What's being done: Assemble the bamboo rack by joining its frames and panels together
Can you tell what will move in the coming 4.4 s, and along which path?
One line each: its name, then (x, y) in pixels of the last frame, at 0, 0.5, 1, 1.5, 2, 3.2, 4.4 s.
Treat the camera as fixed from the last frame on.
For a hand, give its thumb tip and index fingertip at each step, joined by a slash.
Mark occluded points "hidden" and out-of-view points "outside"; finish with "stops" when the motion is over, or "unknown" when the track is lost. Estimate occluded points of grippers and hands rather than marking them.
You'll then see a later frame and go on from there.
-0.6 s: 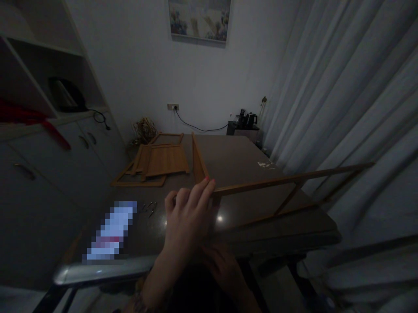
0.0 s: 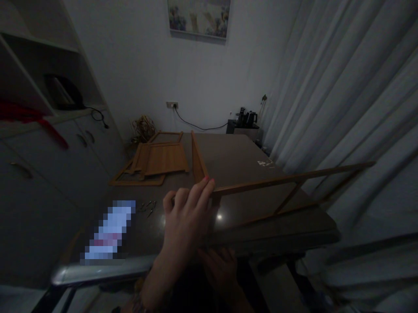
right hand: (204, 260)/(196, 250) (207, 253)/(204, 241) (207, 255)/(208, 247) (212, 252)/(212, 244) (210, 254)/(209, 247) (206, 261)/(204, 243) (212, 256)/(206, 251)

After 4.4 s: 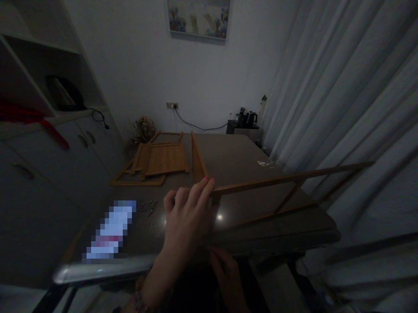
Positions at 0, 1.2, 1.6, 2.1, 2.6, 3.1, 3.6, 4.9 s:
right hand: (212, 256)/(207, 251) (213, 251)/(207, 252) (208, 252)/(208, 244) (208, 255)/(210, 241) (214, 249)/(212, 242) (211, 255)/(208, 244) (213, 249)/(212, 246) (215, 249)/(213, 243)

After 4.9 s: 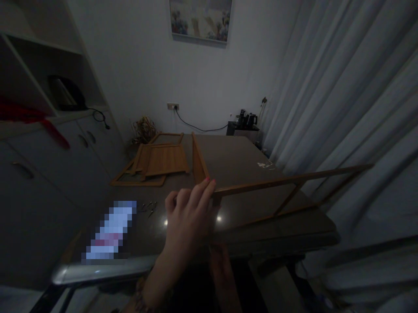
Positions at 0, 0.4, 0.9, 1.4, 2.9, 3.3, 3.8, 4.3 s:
right hand: (215, 251)/(213, 245) (214, 257)/(209, 249) (217, 247)/(216, 241) (220, 253)/(213, 251) (211, 258)/(210, 246) (214, 254)/(211, 246) (213, 260)/(201, 248) (208, 258)/(201, 249)

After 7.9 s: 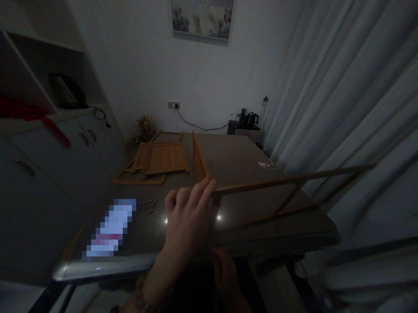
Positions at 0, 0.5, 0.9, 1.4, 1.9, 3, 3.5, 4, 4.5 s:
right hand: (216, 258)/(209, 251) (212, 262)/(208, 253) (209, 261)/(203, 255) (207, 260)/(200, 254) (203, 261)/(200, 250) (210, 256)/(206, 254) (212, 255)/(205, 252) (212, 251)/(208, 242) (210, 250)/(208, 248)

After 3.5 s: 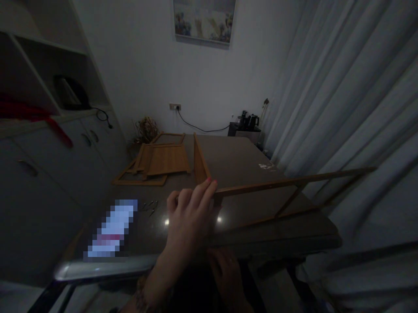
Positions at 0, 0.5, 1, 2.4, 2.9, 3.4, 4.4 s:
right hand: (212, 257)/(205, 254) (212, 252)/(209, 244) (210, 251)/(208, 250) (212, 261)/(206, 253) (211, 250)/(211, 244) (204, 263)/(202, 258) (212, 252)/(211, 238)

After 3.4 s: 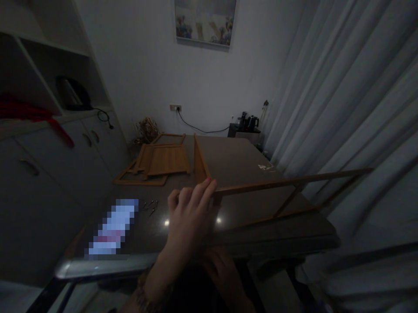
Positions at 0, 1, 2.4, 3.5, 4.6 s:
right hand: (204, 262)/(201, 258) (211, 251)/(210, 237) (215, 247)/(214, 238) (212, 248)/(209, 242) (204, 256)/(198, 256)

